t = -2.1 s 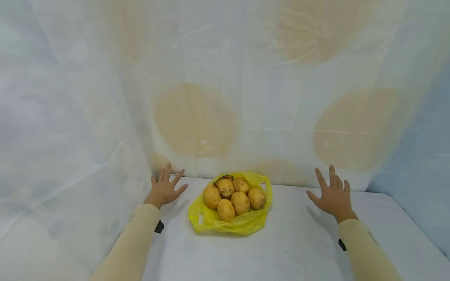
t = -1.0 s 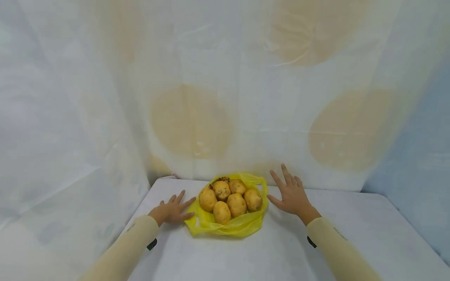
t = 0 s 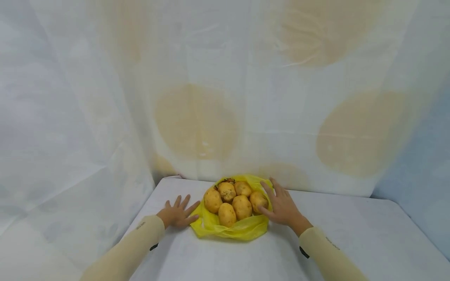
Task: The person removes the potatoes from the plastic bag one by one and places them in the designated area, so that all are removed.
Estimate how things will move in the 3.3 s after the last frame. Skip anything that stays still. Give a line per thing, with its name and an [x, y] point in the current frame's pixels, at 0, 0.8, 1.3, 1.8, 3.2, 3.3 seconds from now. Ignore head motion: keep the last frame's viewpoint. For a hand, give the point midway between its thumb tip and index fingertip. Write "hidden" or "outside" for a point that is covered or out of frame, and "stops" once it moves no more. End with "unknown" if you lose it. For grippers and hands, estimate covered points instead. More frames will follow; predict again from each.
right hand: [261, 194] [258, 199] [256, 202] [256, 204] [260, 203] [260, 203]

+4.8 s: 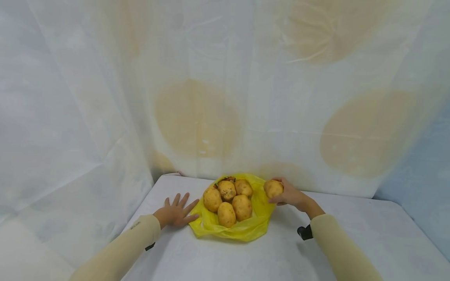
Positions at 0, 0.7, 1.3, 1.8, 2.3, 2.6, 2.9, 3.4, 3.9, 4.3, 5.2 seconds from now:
yellow potato with dark speckles: [274, 189] [280, 188] [286, 187] [286, 192] [286, 195] stops
right hand: [271, 190] [276, 188] [283, 186] [284, 190] [285, 195] stops

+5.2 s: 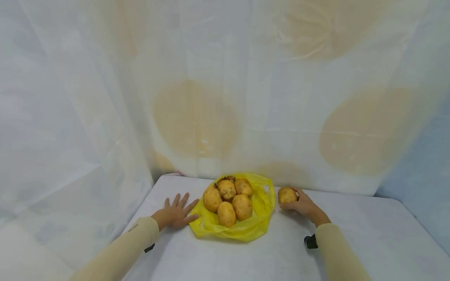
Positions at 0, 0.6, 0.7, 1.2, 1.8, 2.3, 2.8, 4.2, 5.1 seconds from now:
right hand: [286, 196] [284, 197] [284, 196] [285, 196] [306, 181] [311, 180] [306, 179] [268, 185] unknown

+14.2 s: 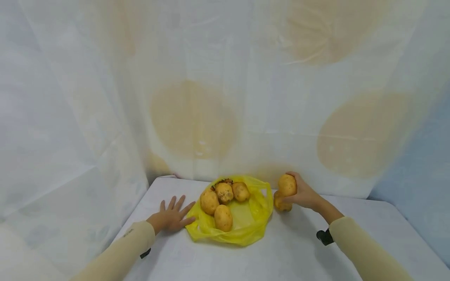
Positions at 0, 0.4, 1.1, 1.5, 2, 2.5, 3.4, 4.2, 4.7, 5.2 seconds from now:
smooth oval yellow potato: [287, 185] [301, 188] [305, 198] [303, 200] stops
right hand: [284, 186] [298, 190] [305, 199] [302, 202] [299, 204] [300, 204] [300, 203] [300, 202] [302, 202] [304, 199]

